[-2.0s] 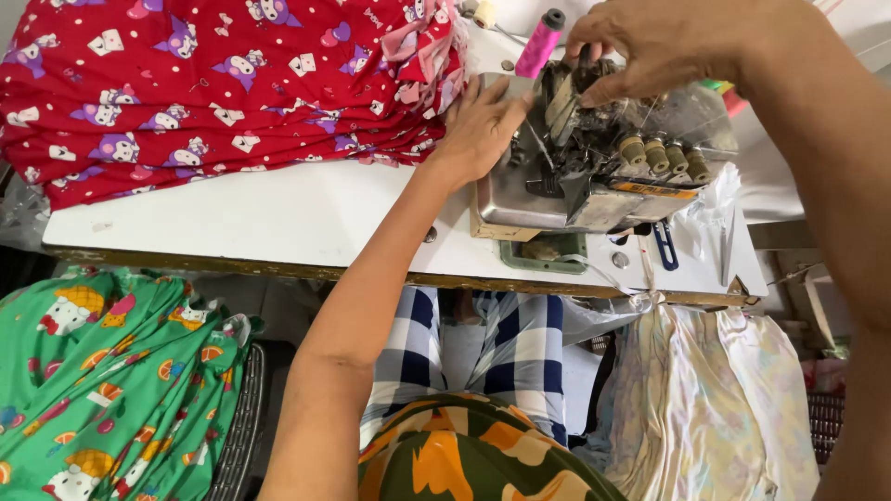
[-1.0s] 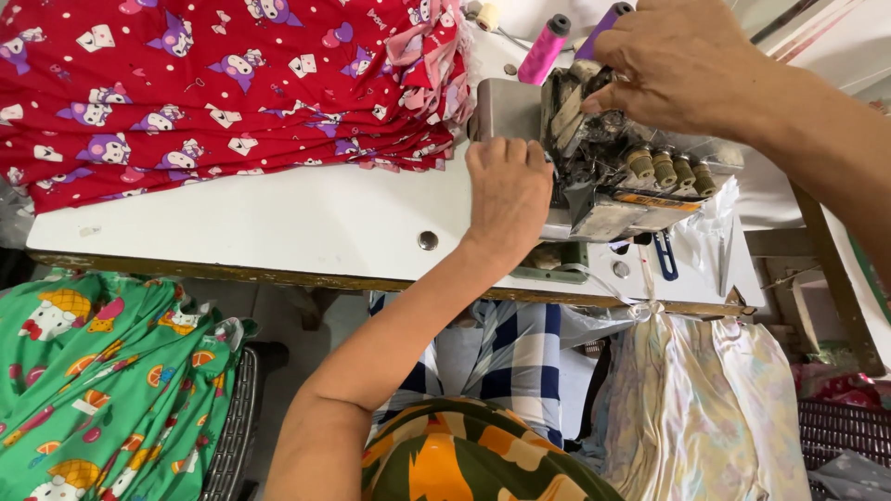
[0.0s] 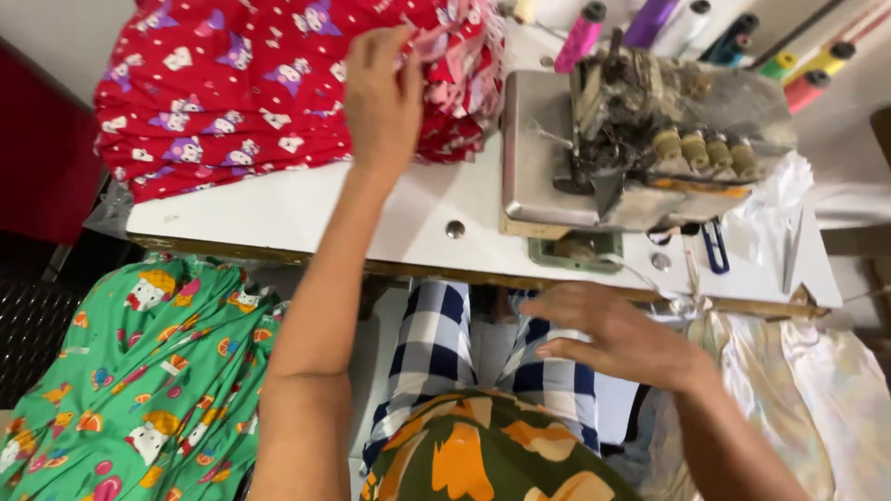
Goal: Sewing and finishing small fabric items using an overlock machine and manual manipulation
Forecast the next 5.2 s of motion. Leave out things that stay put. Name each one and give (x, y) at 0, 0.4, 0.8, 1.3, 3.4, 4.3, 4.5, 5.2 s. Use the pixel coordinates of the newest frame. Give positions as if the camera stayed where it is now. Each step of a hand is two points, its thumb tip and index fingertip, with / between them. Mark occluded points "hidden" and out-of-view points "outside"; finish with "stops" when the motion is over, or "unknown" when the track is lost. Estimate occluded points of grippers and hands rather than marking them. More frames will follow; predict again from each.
red cartoon-print garment: (285, 70) (285, 70) (285, 70) (302, 58) (308, 99) (385, 144) (385, 139) (413, 123)
left hand: (413, 50)/(411, 34) (435, 92)/(438, 75) (449, 6)/(440, 21) (457, 37)/(468, 37) outside (592, 81)/(583, 83) (585, 128)/(578, 128) (599, 151)/(601, 124)
right hand: (543, 353)/(517, 310) (579, 396)/(573, 374) (586, 398)/(582, 384) (578, 361)/(573, 362) unknown

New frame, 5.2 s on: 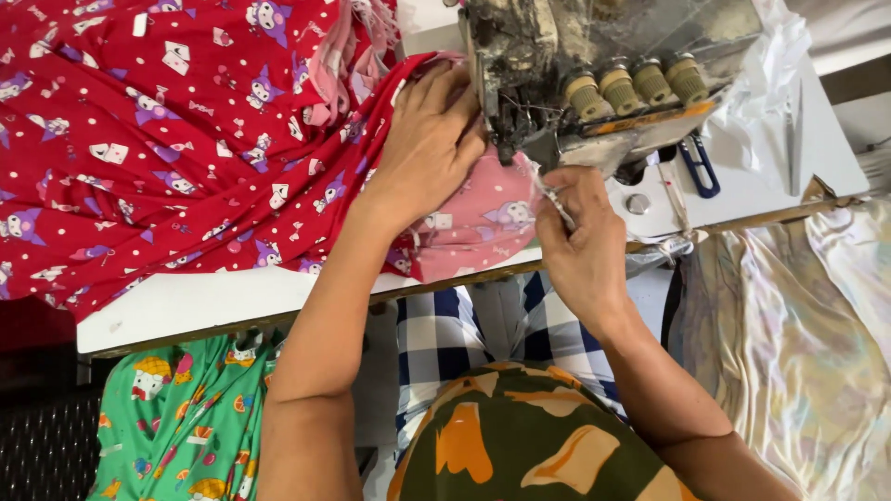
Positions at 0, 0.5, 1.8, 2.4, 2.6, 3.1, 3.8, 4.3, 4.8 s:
red cartoon-print garment: (251, 181) (346, 183) (252, 242) (252, 242) (252, 242) (252, 242) (260, 217) (274, 201) (271, 191)
white elastic loop: hidden hidden (574, 306) (490, 261) (476, 256) (490, 235) (503, 215) (506, 222) (508, 210)
left hand: (487, 127)/(484, 90) (503, 198)/(510, 170) (594, 343)/(590, 257) (487, 256)/(490, 253) (479, 235)/(471, 240) (490, 213)/(469, 217) (512, 174)/(492, 171) (515, 182)/(497, 178) (504, 139)/(490, 136)
right hand: (550, 209)/(549, 183) (691, 163)/(700, 155) (592, 299)/(595, 281) (527, 229)/(533, 222) (525, 231)/(545, 232) (562, 206)/(559, 200) (526, 234)/(538, 241) (522, 242)/(534, 244) (537, 239)/(541, 243)

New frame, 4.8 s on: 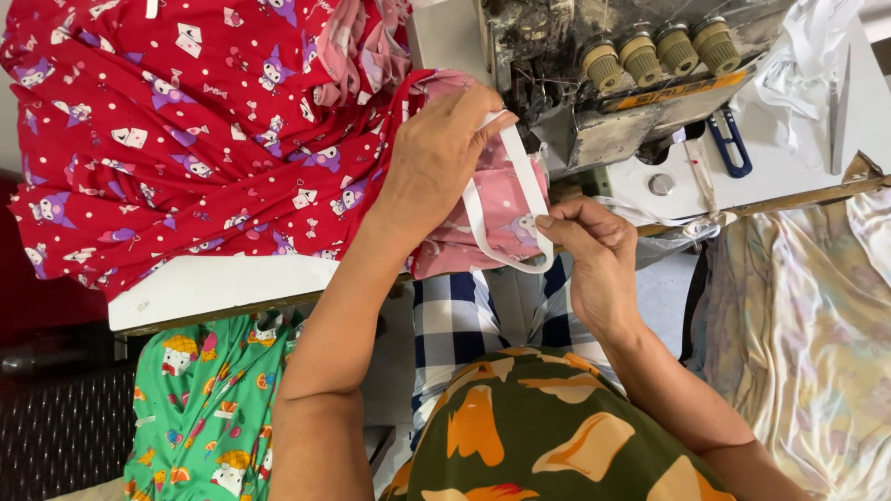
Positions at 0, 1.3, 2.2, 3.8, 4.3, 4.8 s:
red cartoon-print garment: (271, 174) (271, 172) (255, 164) (275, 61) stops
white elastic loop: (512, 192) (500, 165) (486, 177) hidden hidden (491, 203)
left hand: (508, 118)/(493, 115) (487, 72)/(473, 64) (481, 64)/(465, 59) unknown
right hand: (543, 222)/(547, 226) (530, 187)/(561, 176) (522, 195)/(554, 197) unknown

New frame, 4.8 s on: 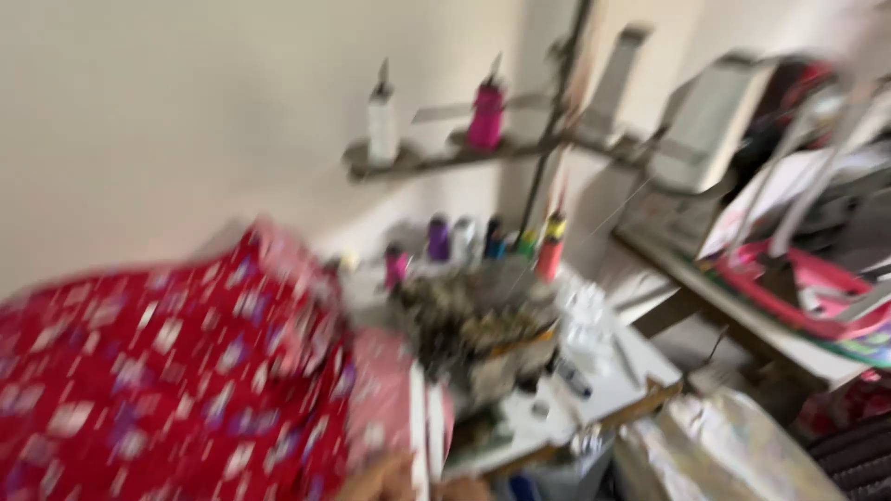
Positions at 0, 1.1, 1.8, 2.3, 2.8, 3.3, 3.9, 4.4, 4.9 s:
red cartoon-print garment: (209, 417) (193, 461) (220, 467) (233, 484) (240, 486) (209, 481) (233, 470) stops
white elastic loop: (426, 431) (407, 433) (419, 430) (431, 427) (411, 420) (403, 411) (385, 422) (388, 416) (409, 418)
left hand: (414, 466)/(414, 435) (324, 460)/(325, 468) (399, 500)/(398, 495) outside/(424, 493) outside (386, 472)/(387, 467) (362, 458)/(369, 470) (364, 462)/(375, 467) (398, 490)/(402, 500)
right hand: outside/(409, 499) outside outside/(436, 500) outside/(464, 497) outside outside/(403, 465) (429, 455)/(423, 442) (438, 431)/(429, 438) (431, 464)/(430, 460)

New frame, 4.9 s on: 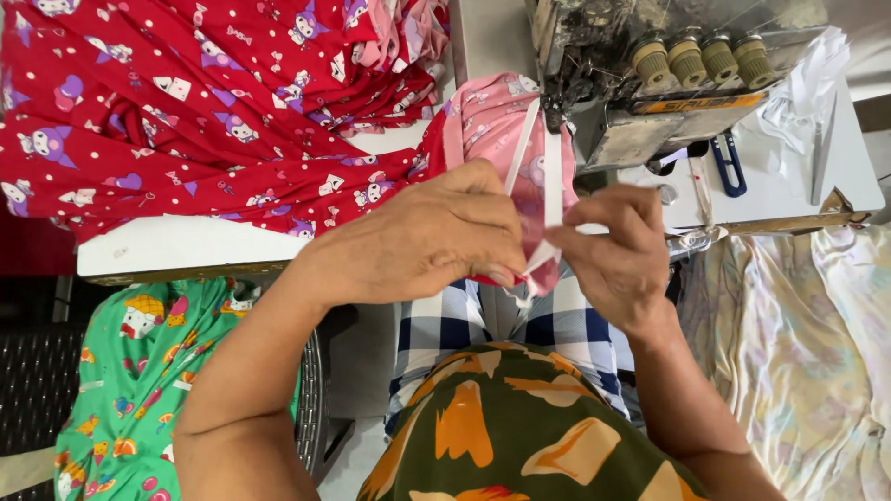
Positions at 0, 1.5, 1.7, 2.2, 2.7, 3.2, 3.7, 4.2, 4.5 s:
red cartoon-print garment: (292, 181) (319, 181) (319, 177) (315, 163) (312, 153) (305, 188) (298, 208) (303, 195) (301, 179)
white elastic loop: (543, 174) (552, 192) (555, 193) (553, 172) (537, 144) (533, 208) (535, 217) (549, 184) (548, 167)
left hand: (517, 267)/(517, 278) (503, 197)/(496, 208) (507, 203)/(504, 211) (507, 185)/(522, 184) (496, 127)/(515, 124) (493, 301)/(501, 331) (520, 371)/(507, 380) (500, 256)/(514, 265) (510, 225)/(515, 238)
right hand: (547, 233)/(549, 229) (557, 280)/(560, 283) (568, 285)/(567, 286) (569, 258)/(567, 260) (561, 195)/(559, 199) (552, 170)/(546, 169) (544, 241)/(531, 243) (556, 276)/(553, 273) (556, 251)/(555, 247)

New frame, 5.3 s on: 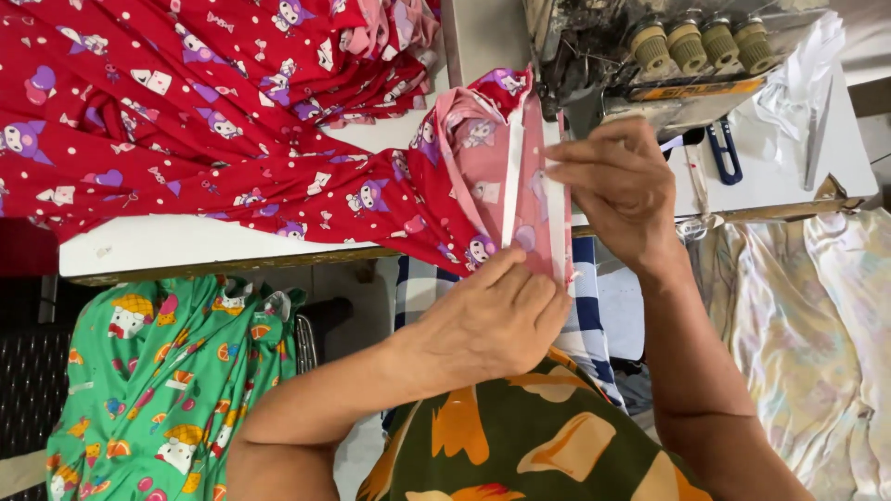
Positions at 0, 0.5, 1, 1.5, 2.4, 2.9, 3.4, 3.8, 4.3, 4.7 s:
red cartoon-print garment: (299, 181) (300, 185) (306, 163) (285, 145) (303, 158) (310, 165) (308, 173) (297, 163) stops
white elastic loop: (540, 188) (543, 159) (546, 154) (517, 97) (550, 131) (551, 139) (566, 184) (557, 179) (558, 150) (558, 140)
left hand: (554, 290)/(551, 292) (568, 281)/(551, 256) (533, 159)/(541, 140) (488, 111)/(496, 91) (565, 287)/(569, 277) (570, 196)/(566, 183) (583, 283)/(587, 274) (562, 272)/(562, 273) (571, 225)/(566, 219) (557, 192)/(556, 126)
right hand: (566, 172)/(552, 179) (567, 264)/(559, 277) (573, 228)/(565, 240) (563, 164)/(555, 169) (551, 224)/(554, 215) (546, 239)/(552, 237) (556, 244)/(561, 240) (560, 250)/(561, 239) (562, 215)/(570, 200) (569, 201)/(573, 194)

